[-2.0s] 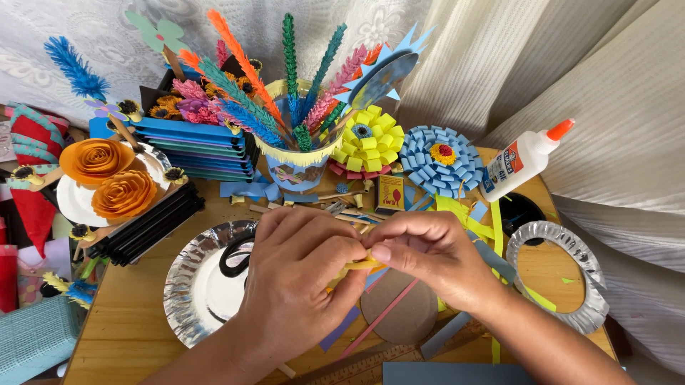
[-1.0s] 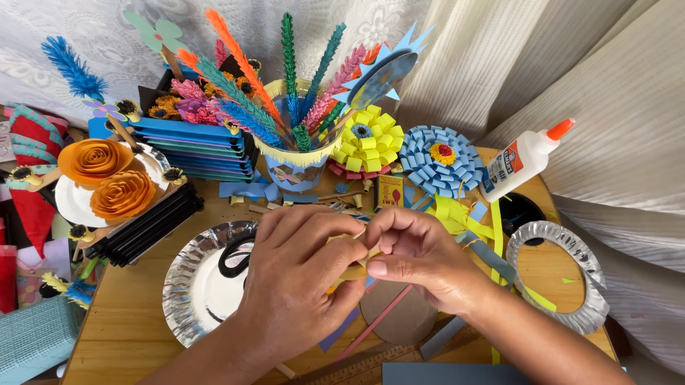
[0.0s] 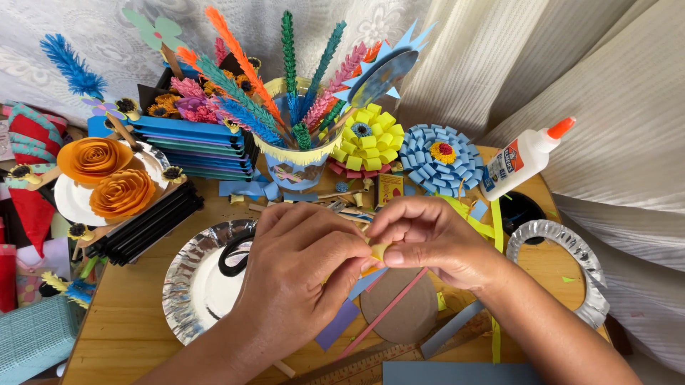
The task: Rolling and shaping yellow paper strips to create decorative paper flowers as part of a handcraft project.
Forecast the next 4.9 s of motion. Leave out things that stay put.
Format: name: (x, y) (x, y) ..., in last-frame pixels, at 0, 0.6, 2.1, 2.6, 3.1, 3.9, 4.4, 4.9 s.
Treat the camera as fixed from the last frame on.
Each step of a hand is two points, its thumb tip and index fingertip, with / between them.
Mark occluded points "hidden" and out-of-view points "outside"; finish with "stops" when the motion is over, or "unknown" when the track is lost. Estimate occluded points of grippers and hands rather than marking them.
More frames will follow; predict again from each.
yellow rolled paper flower: (377, 255) (397, 308) (362, 243) (361, 245) (373, 240) (380, 256) (374, 251) (362, 243)
left hand: (372, 249)/(366, 258) (391, 303)/(404, 303) (361, 251)/(357, 244) (359, 253)/(354, 246) (364, 242)/(362, 243) (373, 256)/(365, 255) (370, 254)/(351, 241) (362, 251)/(354, 238)
right hand: (386, 259)/(374, 236) (407, 320)/(363, 269) (361, 247)/(378, 232) (368, 242)/(369, 226) (376, 239)/(370, 212) (382, 266)/(370, 234) (368, 261)/(368, 228) (370, 241)/(368, 232)

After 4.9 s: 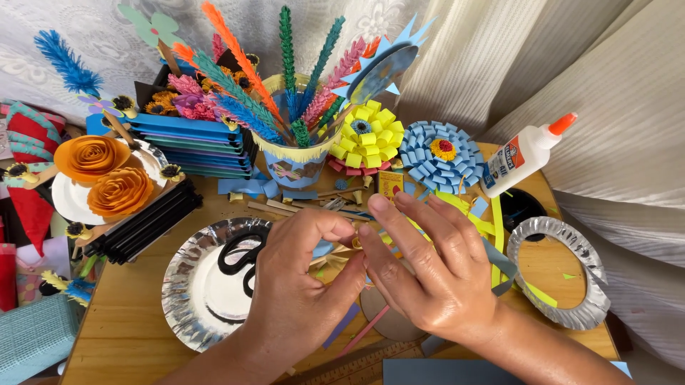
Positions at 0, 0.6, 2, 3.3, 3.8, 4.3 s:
yellow rolled paper flower: (359, 243) (374, 231) (376, 254) (371, 255) (371, 244) (376, 256)
left hand: (359, 251)/(351, 238) (355, 244)/(352, 219) (371, 257)/(386, 244) (366, 255)/(348, 248) (364, 246)/(358, 234) (369, 258)/(365, 224)
right hand: (367, 241)/(365, 232) (377, 238)/(378, 207) (367, 272)/(365, 233) (369, 264)/(367, 234) (374, 254)/(372, 230) (378, 273)/(370, 242)

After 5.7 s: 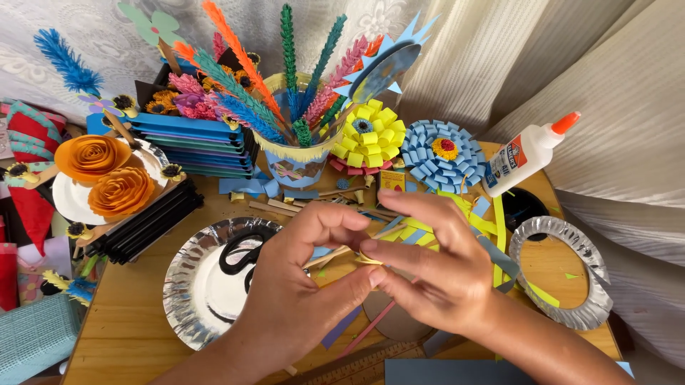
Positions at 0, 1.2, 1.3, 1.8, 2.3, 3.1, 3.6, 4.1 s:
yellow rolled paper flower: (366, 257) (362, 249) (369, 242) (373, 236) (377, 251) (374, 244) (373, 248) (372, 256)
left hand: (377, 267)/(365, 228) (369, 261)/(358, 228) (374, 264)/(358, 217) (364, 247)/(361, 244) (366, 256)/(352, 244) (364, 247)/(357, 235) (367, 254)/(361, 228) (366, 256)/(375, 240)
right hand: (376, 271)/(368, 248) (370, 266)/(366, 245) (372, 263)/(371, 235) (378, 249)/(379, 221) (375, 270)/(377, 239) (372, 258)/(381, 232) (378, 260)/(377, 233) (374, 271)/(367, 243)

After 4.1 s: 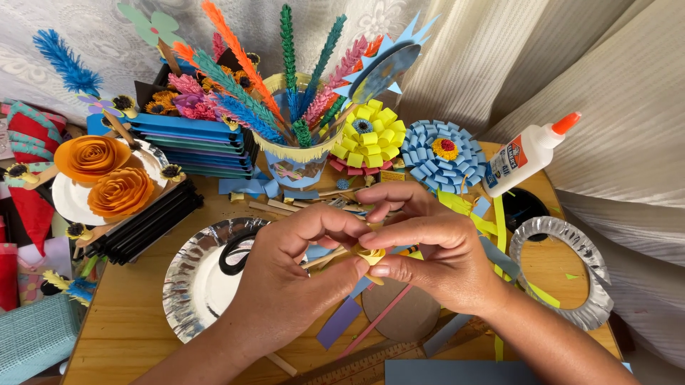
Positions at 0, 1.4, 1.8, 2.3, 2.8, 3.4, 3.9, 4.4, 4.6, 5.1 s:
yellow rolled paper flower: (371, 256) (361, 244) (361, 241) (361, 249) (360, 238) (362, 239) (359, 243) (374, 258) (394, 265) (412, 273)
left hand: (366, 256)/(375, 240) (351, 251)/(357, 240) (346, 246)/(359, 242) (349, 247)/(363, 238) (355, 241)/(360, 221) (351, 233)/(365, 218) (349, 234)/(362, 217) (364, 247)/(371, 245) (391, 257)/(392, 251) (397, 257)/(399, 259)
right hand: (374, 271)/(367, 243) (381, 238)/(364, 210) (381, 238)/(364, 203) (366, 251)/(362, 206) (373, 246)/(369, 207) (363, 253)/(362, 225) (367, 250)/(360, 228) (375, 255)/(366, 247) (393, 261)/(386, 255) (407, 268)/(407, 268)

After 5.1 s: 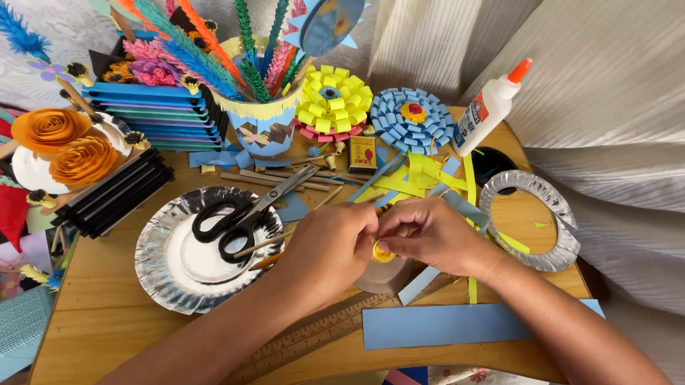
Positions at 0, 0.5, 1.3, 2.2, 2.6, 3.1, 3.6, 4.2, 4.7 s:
yellow rolled paper flower: (382, 251) (387, 271) (385, 272) (373, 267) (373, 270) stops
left hand: (367, 236)/(368, 238) (375, 266)/(383, 265) (368, 265)/(375, 269) (368, 261)/(360, 265) (367, 252)/(353, 261) (358, 264)/(370, 271) (357, 267)/(370, 270) (354, 270)/(363, 268) (352, 264)/(351, 275)
right hand: (377, 247)/(377, 247) (379, 259)/(386, 261) (397, 272)/(378, 254) (380, 278)/(363, 252) (382, 276)/(380, 269) (378, 277)/(377, 263) (377, 279)/(374, 262) (374, 278)/(374, 272) (375, 278)/(379, 276)

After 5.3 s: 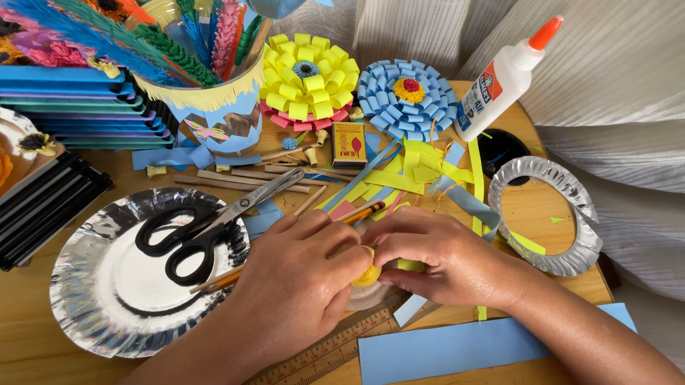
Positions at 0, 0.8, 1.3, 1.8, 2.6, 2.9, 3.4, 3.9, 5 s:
left hand: (346, 265)/(357, 269) (344, 266)/(349, 271) (329, 252)/(338, 254) (340, 270)/(346, 271) (342, 275)/(365, 262) (342, 266)/(364, 259) (348, 262)/(364, 263) (351, 266)/(363, 261) (346, 270)/(361, 260)
right hand: (377, 277)/(381, 270) (379, 278)/(372, 258) (407, 244)/(369, 243) (390, 248)/(370, 255) (389, 250)/(379, 257) (394, 252)/(376, 259) (381, 272)/(357, 242) (367, 292)/(358, 229) (361, 284)/(355, 210)

